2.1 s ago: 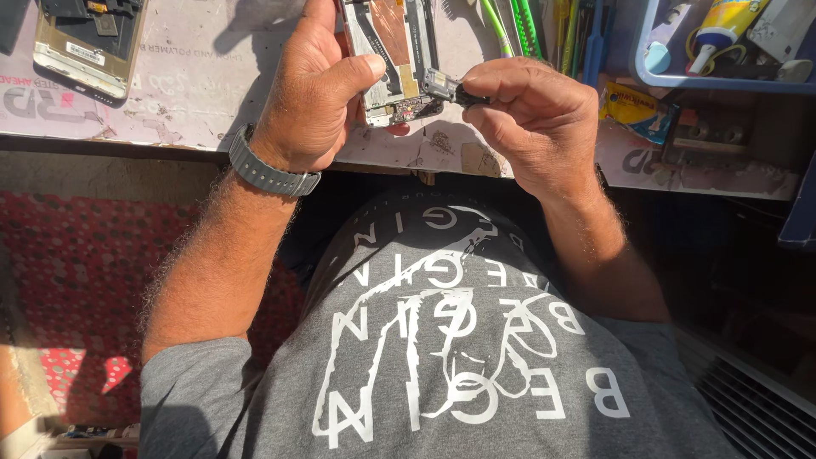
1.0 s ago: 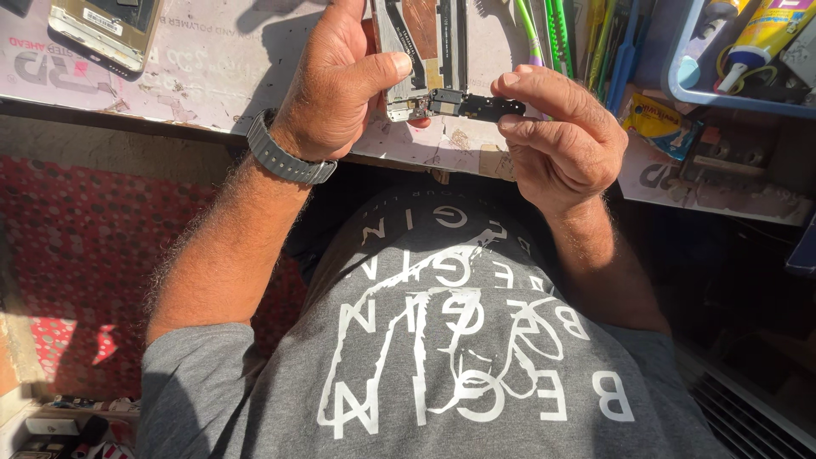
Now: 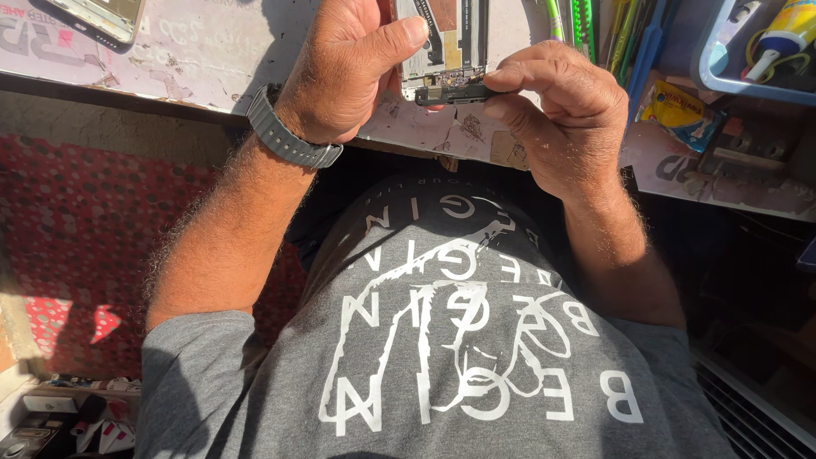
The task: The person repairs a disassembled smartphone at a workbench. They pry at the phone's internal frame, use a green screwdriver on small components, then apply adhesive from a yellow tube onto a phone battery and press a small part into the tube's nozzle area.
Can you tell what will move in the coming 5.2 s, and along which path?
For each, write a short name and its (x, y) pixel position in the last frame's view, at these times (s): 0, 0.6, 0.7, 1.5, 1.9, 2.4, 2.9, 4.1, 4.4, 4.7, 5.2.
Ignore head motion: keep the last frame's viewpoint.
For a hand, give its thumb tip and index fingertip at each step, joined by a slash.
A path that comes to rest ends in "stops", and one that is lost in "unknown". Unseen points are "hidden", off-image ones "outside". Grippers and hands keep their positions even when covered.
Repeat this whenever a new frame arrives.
black phone speaker module: (455, 94) (452, 85) (453, 83) (453, 79) (454, 77) (457, 76) (452, 87) (444, 98) (446, 99) (444, 95) (454, 95)
left hand: (417, 24)/outside (418, 24)/(444, 2) (418, 24)/(443, 2) (420, 19)/(447, 3) (436, 44)/(446, 6) (438, 72)/outside (424, 89)/outside (426, 109)/outside (427, 108)/outside (423, 105)/outside (424, 87)/outside
right hand: (487, 108)/(496, 86) (471, 97)/(481, 71) (469, 94)/(481, 68) (462, 98)/(471, 66) (467, 93)/(475, 63) (468, 96)/(475, 66) (462, 102)/(496, 33) (480, 111)/(479, 73) (478, 114)/(478, 75) (473, 110)/(476, 73) (479, 104)/(483, 65)

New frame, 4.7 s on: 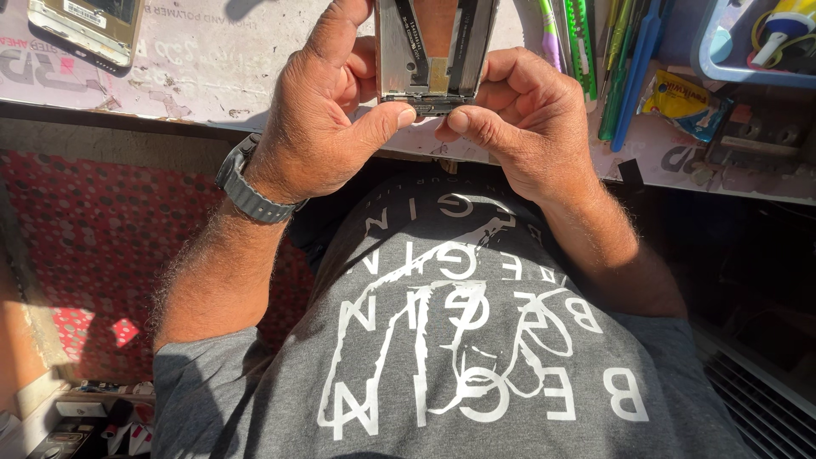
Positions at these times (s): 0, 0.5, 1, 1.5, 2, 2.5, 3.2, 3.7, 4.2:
opened smartphone chassis: (433, 38) (429, 40) (442, 30) (458, 91) (450, 100) (468, 101) (467, 115) (467, 121) (470, 113)
black phone speaker module: (428, 103) (437, 103) (478, 82) (511, 58) (494, 55) (492, 73) (482, 107) (481, 118) (482, 106)
left hand: (408, 113)/outside (408, 96)/(386, 9) (413, 82)/(394, 62) (475, 72)/(491, 27) (466, 53)/(460, 44) (464, 99)/(472, 50) (463, 131)/(473, 95) (462, 138)/(473, 105) (466, 131)/(476, 97)
right hand: (459, 117)/(461, 78) (463, 111)/(467, 70) (494, 73)/(501, 38) (500, 70)/(493, 26) (493, 103)/(512, 55) (493, 115)/(507, 93) (478, 136)/(499, 106) (476, 142)/(500, 114) (477, 131)/(503, 106)

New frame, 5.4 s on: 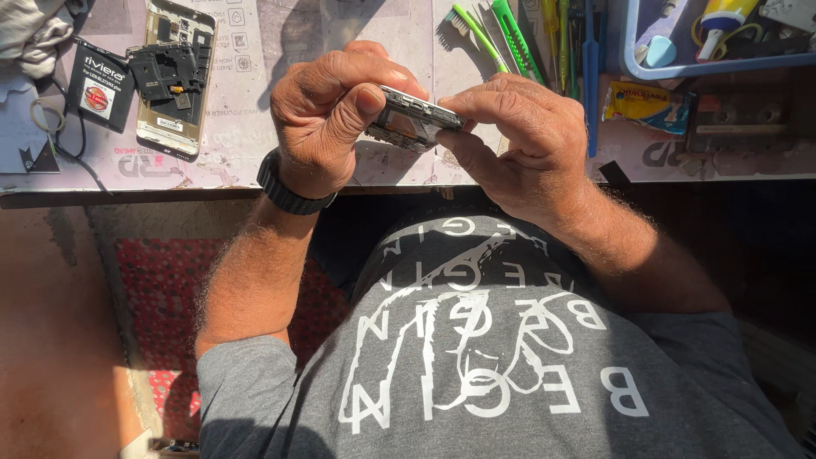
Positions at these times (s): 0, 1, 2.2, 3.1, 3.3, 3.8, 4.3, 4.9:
opened smartphone chassis: (408, 124) (405, 112) (384, 79) (387, 93) (384, 93) (379, 81) (390, 74) (396, 68)
black phone speaker module: (421, 111) (442, 85) (408, 123) (402, 141) (398, 137) (390, 135) (401, 137) (403, 131)
left hand: (373, 105)/(399, 91) (428, 144)/(404, 54) (385, 124)/(377, 98) (389, 121)/(384, 95) (384, 114)/(377, 85) (382, 113)/(359, 82) (388, 115)/(360, 88) (397, 97)/(378, 66)
right hand: (437, 137)/(441, 112) (454, 113)/(458, 107) (442, 110)/(436, 107) (429, 118)/(423, 122) (429, 119)/(421, 122) (519, 89)/(528, 73) (551, 47)/(548, 45) (545, 67)/(539, 50)

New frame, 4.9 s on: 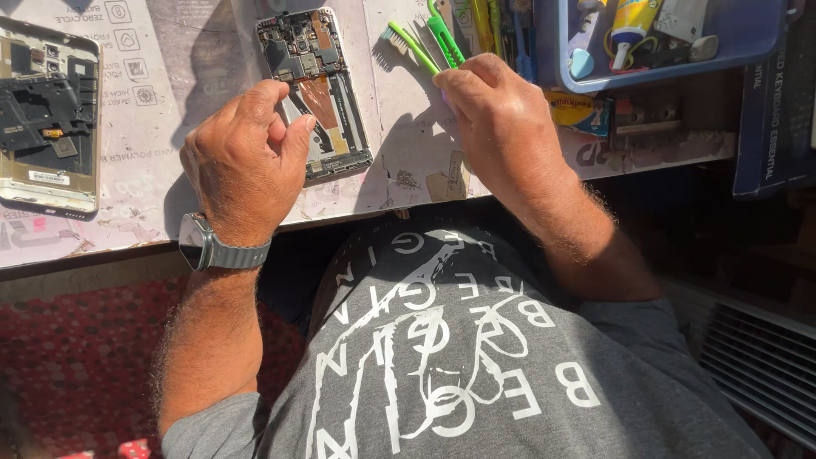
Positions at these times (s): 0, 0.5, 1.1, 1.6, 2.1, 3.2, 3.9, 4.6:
green precision screwdriver: hidden hidden (457, 37) (470, 41) (461, 23) (377, 68) (186, 116) (154, 128)
gold phone back cover with black parts: (46, 121) (46, 121) (46, 121) (46, 121) (46, 121) (82, 148) (151, 138) (124, 146)
left hand: (311, 122)/(286, 93) (294, 115)/(277, 96) (290, 107)/(261, 84) (299, 111)/(275, 88) (302, 111)/(275, 88) (123, 161)/(30, 160) (225, 170)/(92, 140) (186, 183)/(149, 173)
right hand: (455, 87)/(447, 71) (490, 92)/(492, 76) (474, 68)/(466, 23) (490, 61)/(489, 27) (487, 40)/outside (371, 72)/(377, 60) (207, 111)/(165, 59) (168, 108)/(139, 88)

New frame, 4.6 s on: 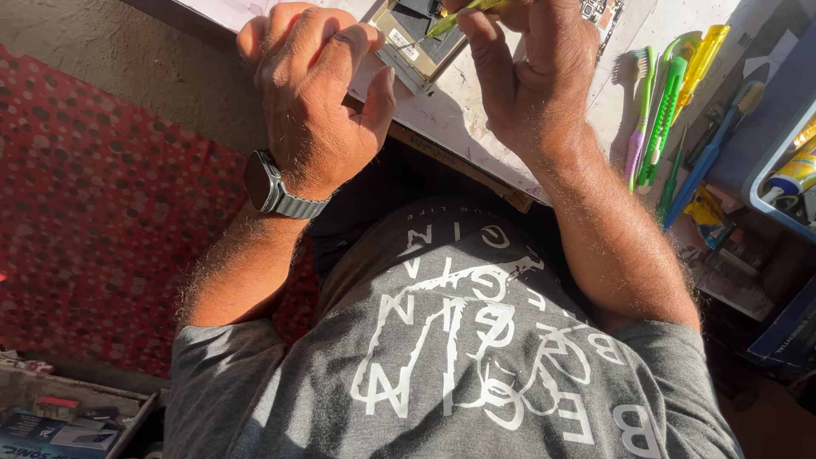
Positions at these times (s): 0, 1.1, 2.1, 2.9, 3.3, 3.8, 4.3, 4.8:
green precision screwdriver: (453, 18) outside (644, 67) (613, 117) (615, 114) (628, 114) (624, 110) (620, 148)
left hand: (377, 74)/(368, 43) (462, 44)/(453, 27) (501, 61)/(491, 65) (506, 103)/(505, 106) (516, 106)/(508, 103) (521, 103)/(513, 103) (529, 104)/(508, 94) (479, 129)/(500, 121)
right hand: (467, 10)/outside (644, 8)/outside (671, 74)/(753, 23) (615, 121)/(688, 93) (608, 112)/(701, 93) (616, 110)/(715, 93) (616, 107)/(710, 88) (615, 153)/(691, 129)

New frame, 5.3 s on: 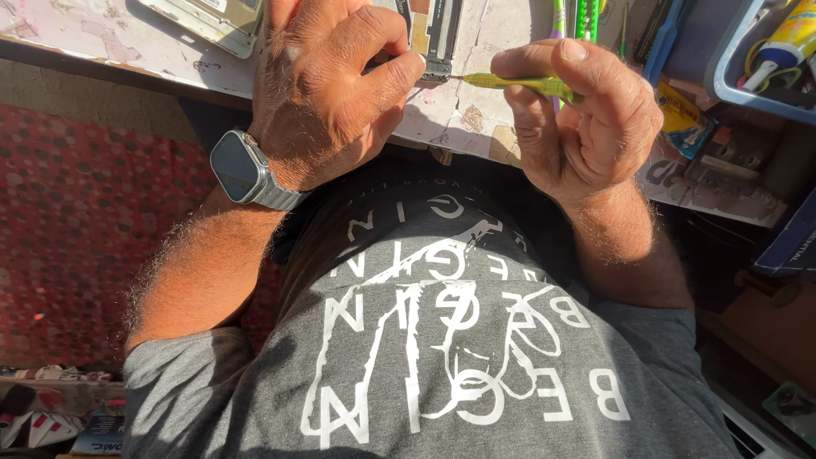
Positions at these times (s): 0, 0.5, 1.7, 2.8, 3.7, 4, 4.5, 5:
green precision screwdriver: (523, 84) (504, 87) (489, 80) (485, 80) (477, 82) (484, 85) stops
left hand: (380, 80)/(403, 73) (384, 77)/(404, 74) (407, 68)/(414, 73) (402, 78)/(417, 70) (411, 75)/(422, 71) (399, 74)/(418, 67) stops
right hand: (512, 85)/(569, 44) (489, 90)/(531, 51) (467, 98)/(489, 64) (473, 87)/(488, 58) (480, 91)/(491, 53) (478, 85)/(493, 50) (475, 90)/(492, 46) (478, 85)/(496, 38)

